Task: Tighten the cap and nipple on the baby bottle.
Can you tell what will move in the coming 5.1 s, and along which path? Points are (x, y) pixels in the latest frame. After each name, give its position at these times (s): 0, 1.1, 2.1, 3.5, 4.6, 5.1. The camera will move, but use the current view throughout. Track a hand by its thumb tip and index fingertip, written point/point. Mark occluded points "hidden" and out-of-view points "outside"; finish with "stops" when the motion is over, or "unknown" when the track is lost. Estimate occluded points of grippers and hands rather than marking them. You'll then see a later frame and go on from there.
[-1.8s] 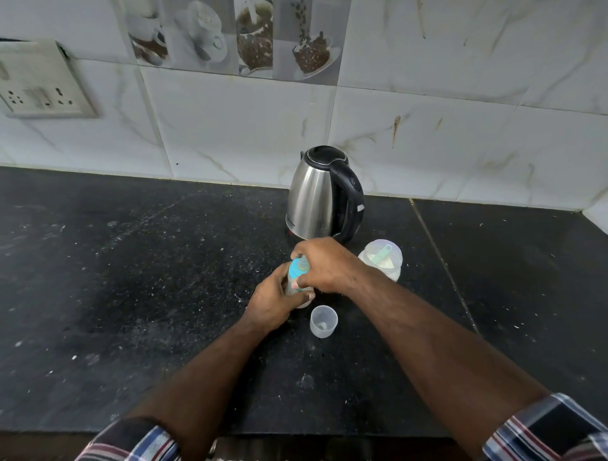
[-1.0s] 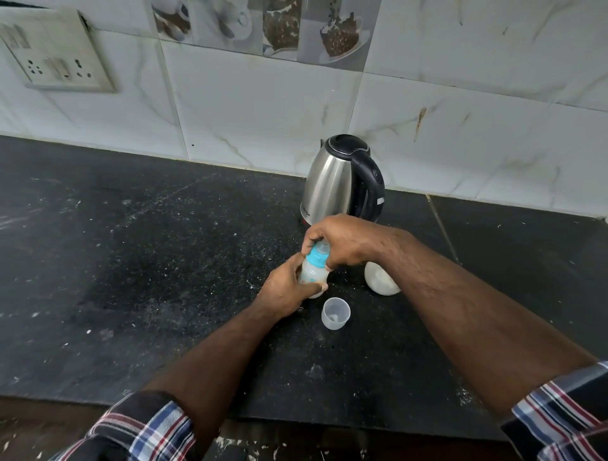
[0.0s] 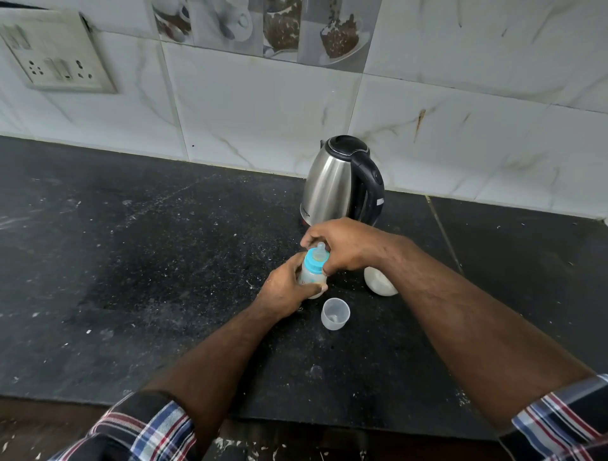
blue screw ring with nipple: (316, 258) (316, 259) (313, 258) (315, 265) (310, 270) (311, 265)
clear plastic bottle cap: (334, 314) (334, 314) (334, 314) (319, 253) hidden (311, 251)
right hand: (323, 274)/(306, 244) (313, 277)/(301, 243) (307, 271)/(312, 245) (331, 264)/(308, 241) (289, 231)/(282, 232) (294, 225)/(290, 223)

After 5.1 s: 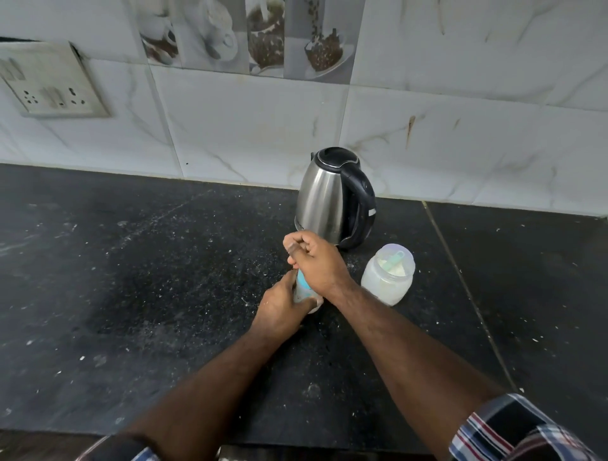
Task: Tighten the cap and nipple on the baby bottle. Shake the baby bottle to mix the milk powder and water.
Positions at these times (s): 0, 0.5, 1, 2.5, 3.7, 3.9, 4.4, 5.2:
baby bottle with milk: (306, 293) (309, 256) (341, 200) (308, 194) (320, 189) (312, 201) (323, 195) (362, 149)
blue screw ring with nipple: (304, 279) (306, 233) (356, 164) (309, 159) (327, 155) (311, 171) (326, 163) (378, 113)
clear plastic bottle cap: (303, 266) (304, 217) (365, 145) (309, 138) (331, 137) (311, 152) (327, 141) (389, 93)
left hand: (317, 300)/(308, 282) (318, 262)/(321, 244) (298, 274)/(294, 232) (290, 312)/(286, 275) stops
right hand: (285, 241)/(281, 239) (306, 270)/(316, 228) (320, 202)/(337, 176) (292, 176)/(310, 154) (305, 172)/(321, 156) (298, 183)/(313, 165) (298, 191)/(311, 171) (329, 156)/(344, 139)

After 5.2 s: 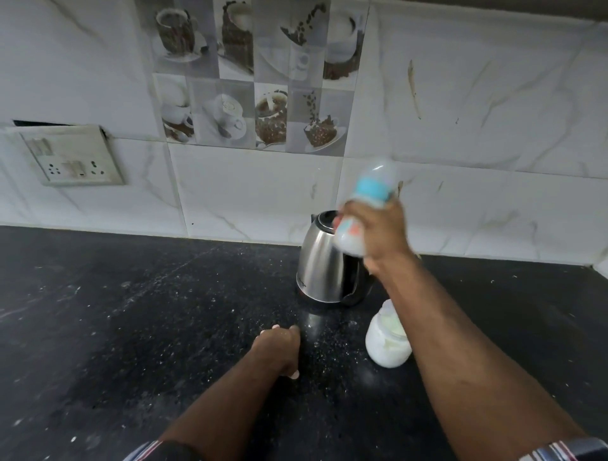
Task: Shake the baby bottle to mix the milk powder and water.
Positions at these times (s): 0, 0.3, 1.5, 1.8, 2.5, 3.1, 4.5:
baby bottle with milk: (361, 219) (359, 218) (339, 245) (332, 251) (333, 241) (325, 254) (373, 209)
blue screw ring with nipple: (373, 189) (371, 188) (343, 216) (332, 222) (338, 212) (328, 224) (395, 179)
clear plastic bottle cap: (382, 173) (380, 169) (346, 200) (332, 205) (340, 194) (328, 206) (408, 163)
right hand: (331, 225)/(345, 210) (330, 223)/(345, 207) (318, 244)/(324, 228) (312, 252)/(325, 230) (315, 240)/(329, 220) (306, 251)/(318, 232) (341, 207)/(355, 191)

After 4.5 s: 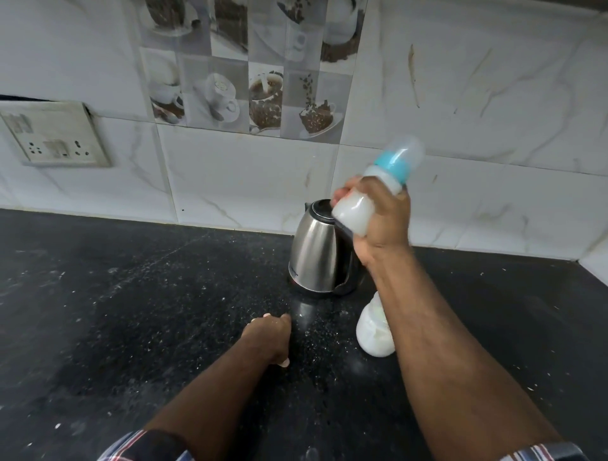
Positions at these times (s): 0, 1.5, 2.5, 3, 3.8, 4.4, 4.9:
baby bottle with milk: (369, 198) (318, 259) (361, 220) (346, 238) (331, 247) (321, 260) (361, 205)
blue screw ring with nipple: (392, 167) (317, 231) (384, 193) (362, 209) (343, 218) (327, 234) (379, 175)
clear plastic bottle cap: (406, 151) (316, 212) (397, 180) (372, 194) (351, 202) (330, 219) (391, 157)
right hand: (336, 195)/(351, 179) (300, 252)/(313, 229) (328, 219)/(348, 203) (320, 233)/(340, 216) (306, 244)/(325, 224) (310, 256)/(309, 244) (335, 199)/(353, 185)

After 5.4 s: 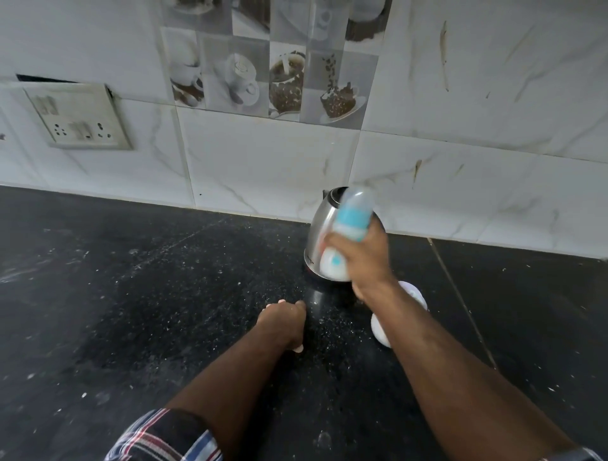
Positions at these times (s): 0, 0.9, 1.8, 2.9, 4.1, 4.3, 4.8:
baby bottle with milk: (343, 245) (378, 202) (345, 230) (358, 222) (352, 223) (342, 241) (343, 245)
blue screw ring with nipple: (352, 218) (402, 174) (358, 197) (379, 196) (369, 194) (346, 215) (349, 217)
clear plastic bottle cap: (358, 200) (418, 162) (364, 183) (395, 181) (380, 178) (348, 195) (354, 198)
right hand: (317, 239)/(339, 219) (356, 190)/(364, 183) (333, 204)/(334, 207) (330, 215)/(361, 198) (327, 219)/(355, 196) (322, 227)/(343, 203) (325, 231)/(346, 209)

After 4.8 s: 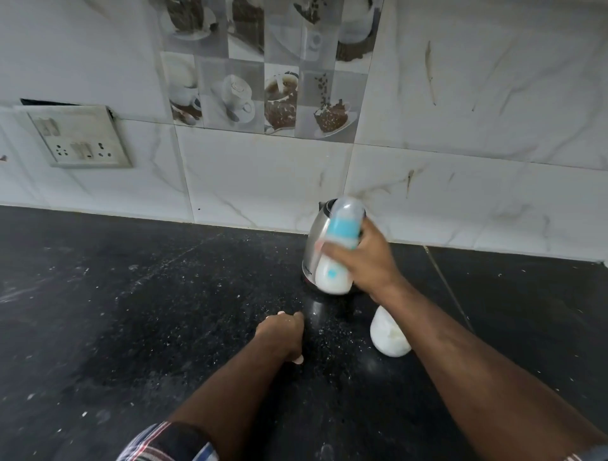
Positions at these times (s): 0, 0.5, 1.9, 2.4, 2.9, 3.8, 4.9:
baby bottle with milk: (338, 256) (349, 244) (299, 282) (301, 267) (300, 263) (327, 285) (339, 266)
blue screw ring with nipple: (344, 228) (364, 215) (293, 257) (297, 244) (297, 241) (327, 257) (348, 237)
clear plastic bottle cap: (348, 210) (374, 200) (292, 242) (295, 228) (296, 226) (327, 243) (353, 225)
left hand: (297, 360)/(292, 320) (297, 360)/(291, 320) (314, 275)/(304, 271) (318, 267)/(294, 253) (317, 261)/(297, 247) (315, 277)/(315, 277) (302, 359)/(296, 311)
right hand: (320, 242)/(341, 220) (339, 227)/(357, 213) (325, 298)/(326, 289) (305, 332)/(309, 323) (322, 313)/(322, 302) (319, 279)/(327, 260) (335, 250)/(342, 233)

